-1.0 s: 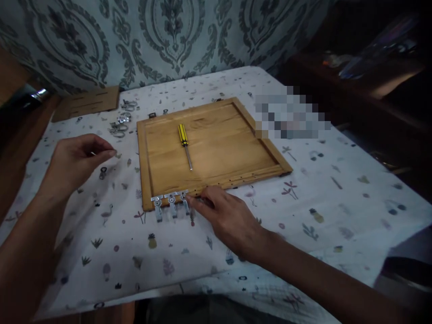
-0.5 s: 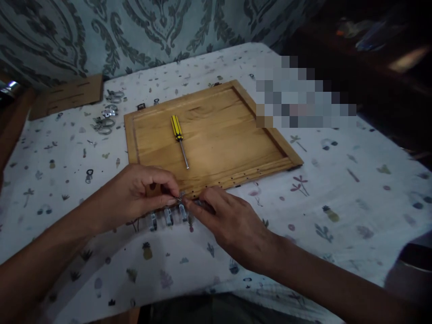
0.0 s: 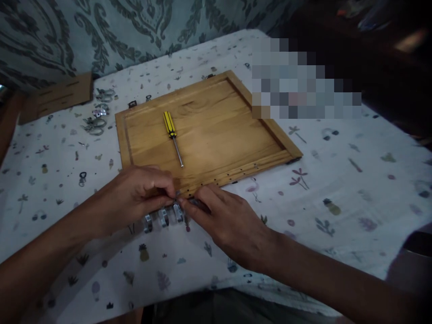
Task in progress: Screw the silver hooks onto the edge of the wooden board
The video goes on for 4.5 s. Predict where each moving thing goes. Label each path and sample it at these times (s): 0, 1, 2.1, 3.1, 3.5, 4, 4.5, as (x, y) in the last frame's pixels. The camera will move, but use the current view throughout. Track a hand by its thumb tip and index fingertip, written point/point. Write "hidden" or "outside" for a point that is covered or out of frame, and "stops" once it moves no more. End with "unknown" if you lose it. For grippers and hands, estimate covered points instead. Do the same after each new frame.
left hand: (173, 197)/(171, 204) (179, 200)/(173, 211) (124, 171)/(127, 169) (78, 148)/(81, 141) (90, 140)/(99, 134) (86, 142)/(80, 138) (81, 148)/(88, 150)

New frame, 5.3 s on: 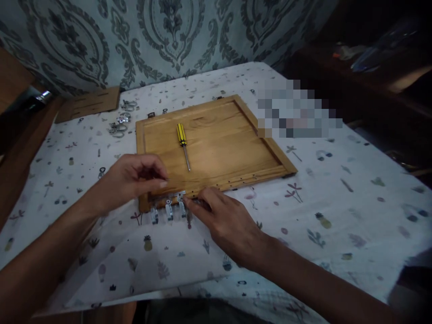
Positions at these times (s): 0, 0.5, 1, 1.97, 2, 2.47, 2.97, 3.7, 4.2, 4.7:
left hand: (167, 180)/(162, 179) (181, 193)/(178, 197) (181, 194)/(179, 200) (182, 192)/(184, 195) (180, 192)/(186, 193) (185, 221)/(176, 190) (184, 215)/(176, 196) (185, 215)/(177, 198) stops

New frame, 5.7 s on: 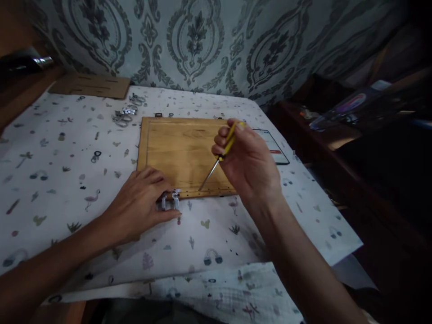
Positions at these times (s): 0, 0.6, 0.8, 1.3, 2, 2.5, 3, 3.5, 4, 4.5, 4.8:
yellow and black screwdriver: (223, 153) (226, 173) (223, 174) (217, 174) (189, 168) (181, 162) (173, 170) (184, 171) (197, 166) stops
right hand: (235, 118)/(234, 127) (271, 121)/(246, 171) (261, 123)/(241, 171) (255, 122)/(233, 170) (192, 125)/(205, 184) (187, 112)/(172, 159) (155, 157)/(157, 168) (176, 171)/(166, 160) (190, 150)/(199, 155) (178, 154)/(190, 157) (180, 157)/(193, 158)

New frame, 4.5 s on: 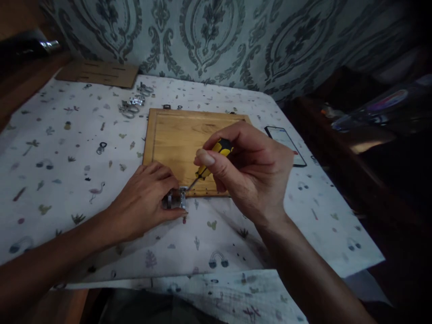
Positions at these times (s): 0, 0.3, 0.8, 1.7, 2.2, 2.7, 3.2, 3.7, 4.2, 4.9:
yellow and black screwdriver: (208, 166) (211, 168) (212, 166) (205, 164) (202, 161) (216, 168) (210, 171) (210, 170) (224, 167) (217, 168)
right hand: (194, 149)/(206, 153) (196, 153)/(209, 154) (200, 148)/(212, 152) (208, 155)/(198, 137) (195, 168)/(192, 142) (216, 168)/(224, 144) (210, 166)/(216, 155) (204, 173)/(212, 151) (218, 161)/(225, 156) (202, 167)/(222, 167)

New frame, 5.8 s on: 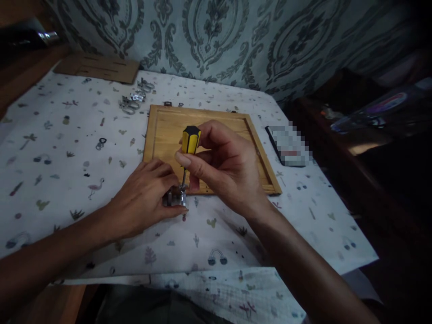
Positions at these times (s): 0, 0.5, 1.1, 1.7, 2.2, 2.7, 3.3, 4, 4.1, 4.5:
yellow and black screwdriver: (188, 153) (200, 156) (210, 163) (205, 169) (202, 168) (207, 169) (211, 162) (204, 162) stops
right hand: (174, 159)/(186, 149) (185, 163)/(196, 159) (198, 164)/(208, 164) (183, 182)/(204, 166) (181, 181)/(199, 172) (196, 174)/(202, 168) (200, 164)/(207, 163) (193, 171)/(196, 148) (194, 169)/(194, 157) (186, 170)/(204, 167)

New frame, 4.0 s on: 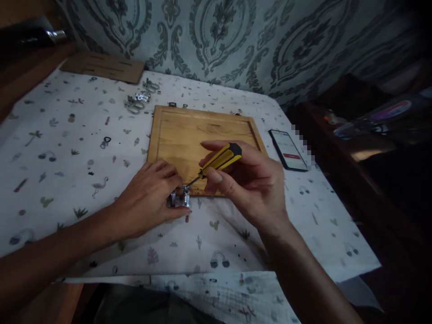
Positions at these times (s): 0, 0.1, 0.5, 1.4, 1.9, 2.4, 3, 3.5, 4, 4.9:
yellow and black screwdriver: (213, 165) (213, 163) (213, 164) (212, 165) (231, 168) (221, 174) (217, 176) (214, 174) (213, 177) (214, 170)
right hand: (202, 173)/(204, 151) (202, 171)/(202, 159) (195, 172)/(211, 169) (200, 174)/(200, 161) (213, 170)/(217, 170) (205, 180)/(208, 181) (198, 185)/(207, 161) (194, 184)/(204, 175) (194, 186)/(204, 176) (205, 181)/(201, 163)

